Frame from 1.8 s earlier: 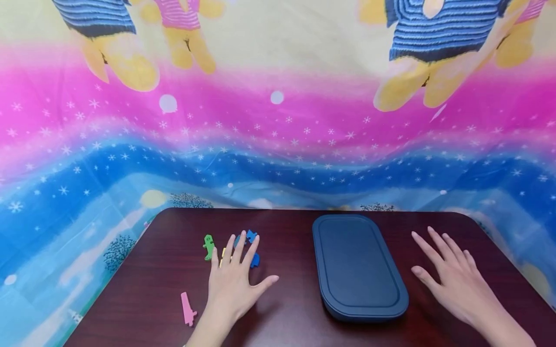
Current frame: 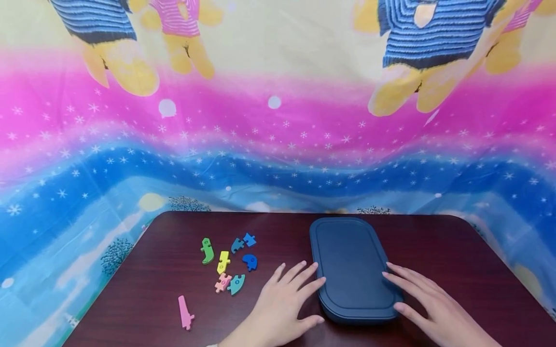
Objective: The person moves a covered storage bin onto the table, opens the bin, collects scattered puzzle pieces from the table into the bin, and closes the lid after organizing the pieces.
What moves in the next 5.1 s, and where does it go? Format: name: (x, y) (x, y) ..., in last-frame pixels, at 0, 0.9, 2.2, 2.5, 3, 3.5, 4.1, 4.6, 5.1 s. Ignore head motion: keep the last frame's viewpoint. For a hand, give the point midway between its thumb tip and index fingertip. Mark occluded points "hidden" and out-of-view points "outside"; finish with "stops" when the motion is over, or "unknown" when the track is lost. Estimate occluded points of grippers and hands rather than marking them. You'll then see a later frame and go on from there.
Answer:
left hand: (328, 300) (335, 306) (335, 305) (335, 296) (330, 273) (322, 253) (317, 242) stops
right hand: (390, 291) (389, 311) (391, 311) (390, 300) (386, 276) (384, 254) (383, 240) (379, 241) (377, 245)

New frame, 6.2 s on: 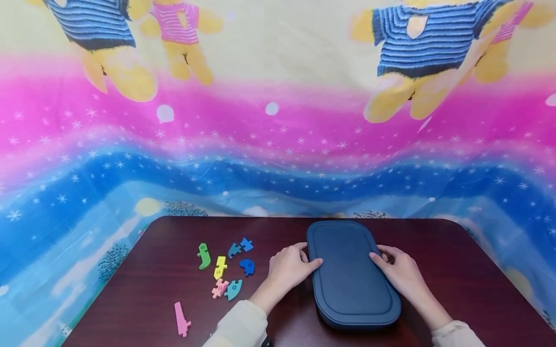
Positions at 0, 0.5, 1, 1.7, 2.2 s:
dark blue bin lid: (351, 268) (356, 264) (367, 262) (396, 262) (408, 264)
left hand: (317, 254) (320, 248) (331, 245) (359, 248) (374, 251)
right hand: (377, 251) (382, 246) (396, 241) (427, 243) (440, 247)

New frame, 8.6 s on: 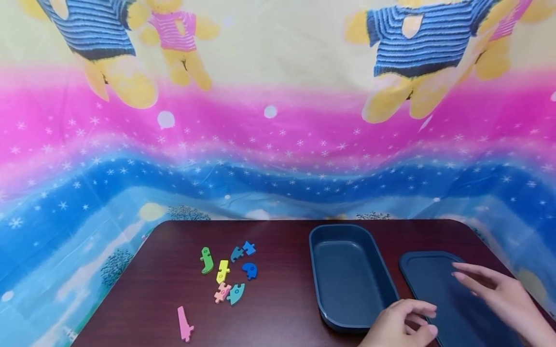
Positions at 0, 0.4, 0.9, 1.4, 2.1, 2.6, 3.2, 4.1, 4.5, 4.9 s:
left hand: (440, 320) (421, 307) (398, 302) (377, 300) (342, 295) (326, 297) (301, 299) (262, 310) (248, 314) (233, 319)
right hand: (458, 269) (441, 264) (417, 259) (402, 252) (389, 256) (385, 262) stops

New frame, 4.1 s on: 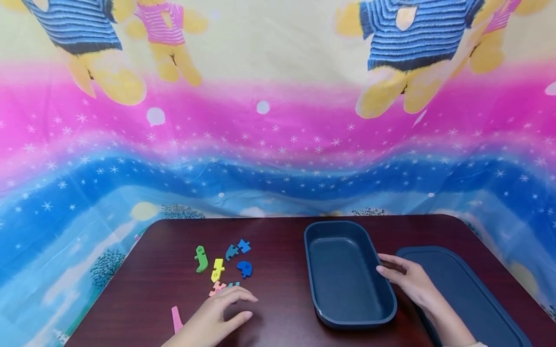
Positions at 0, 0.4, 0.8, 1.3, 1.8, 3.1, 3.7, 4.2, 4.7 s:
long pink puzzle piece: (177, 320) (177, 320) (177, 320) (177, 320) (177, 320) (173, 328) (182, 316) (194, 311) (208, 305)
left hand: (257, 309) (243, 314) (227, 319) (206, 324) (193, 330) (188, 337) (198, 324) (209, 317) (222, 311)

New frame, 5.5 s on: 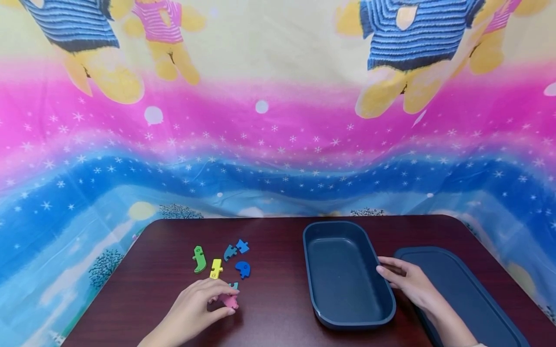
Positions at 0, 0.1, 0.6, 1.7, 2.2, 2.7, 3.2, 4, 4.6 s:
long pink puzzle piece: (227, 300) (230, 299) (242, 297) (269, 288) (286, 284) (307, 281) (328, 288) (345, 303) (346, 308)
left hand: (238, 304) (241, 303) (254, 302) (280, 292) (297, 288) (320, 286) (341, 294) (360, 311) (361, 314)

